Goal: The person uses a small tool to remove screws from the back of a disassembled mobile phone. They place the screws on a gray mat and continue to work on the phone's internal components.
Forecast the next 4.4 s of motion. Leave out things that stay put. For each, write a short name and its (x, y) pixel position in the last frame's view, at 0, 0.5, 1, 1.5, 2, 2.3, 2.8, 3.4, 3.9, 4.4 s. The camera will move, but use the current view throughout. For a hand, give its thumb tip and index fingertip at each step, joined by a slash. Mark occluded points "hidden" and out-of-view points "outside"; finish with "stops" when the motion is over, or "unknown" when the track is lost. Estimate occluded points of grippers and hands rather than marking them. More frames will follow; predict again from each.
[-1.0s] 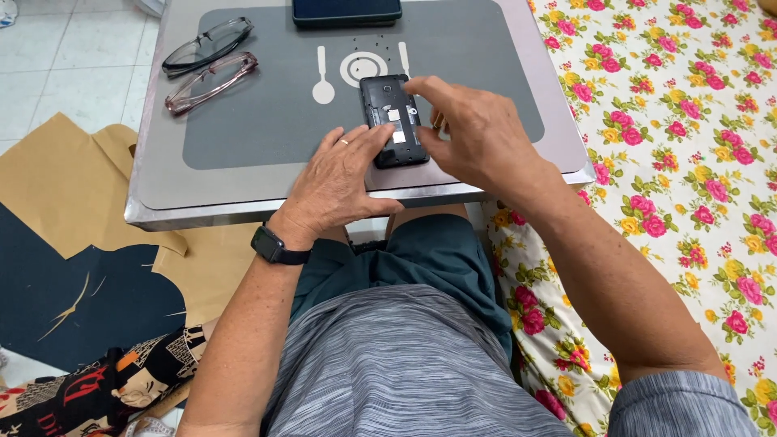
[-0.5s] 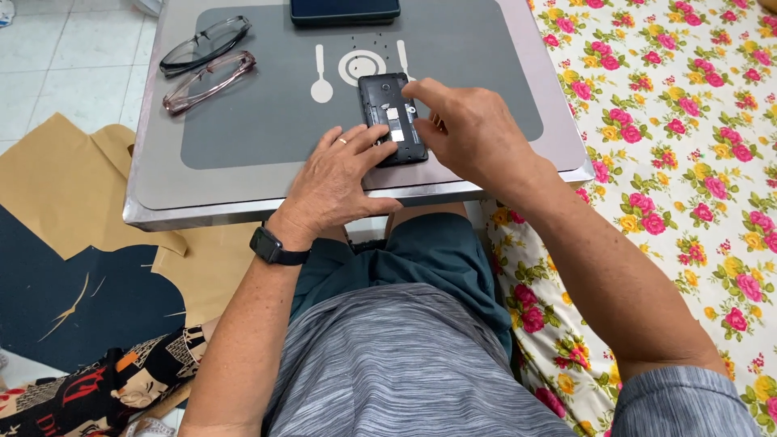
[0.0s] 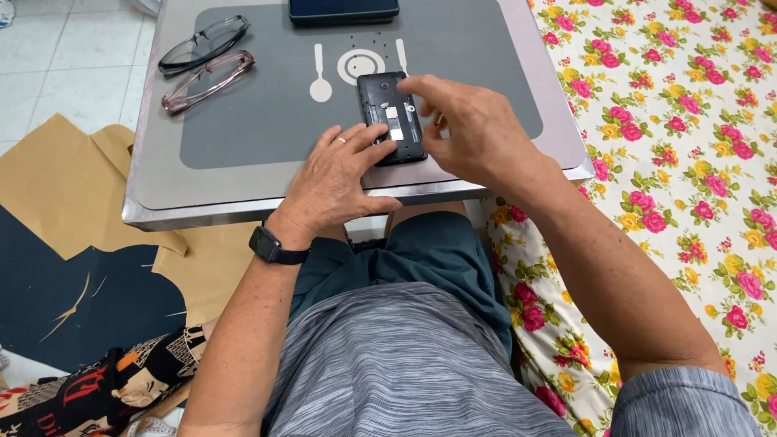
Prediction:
right hand: (441, 123)/(403, 89) (431, 116)/(410, 87) (433, 125)/(400, 92) (429, 124)/(409, 89) (429, 121)/(417, 99) (434, 111)/(424, 90) (435, 101)/(432, 104) (424, 106)/(418, 99) (427, 119)/(415, 85) (427, 119)/(401, 100)

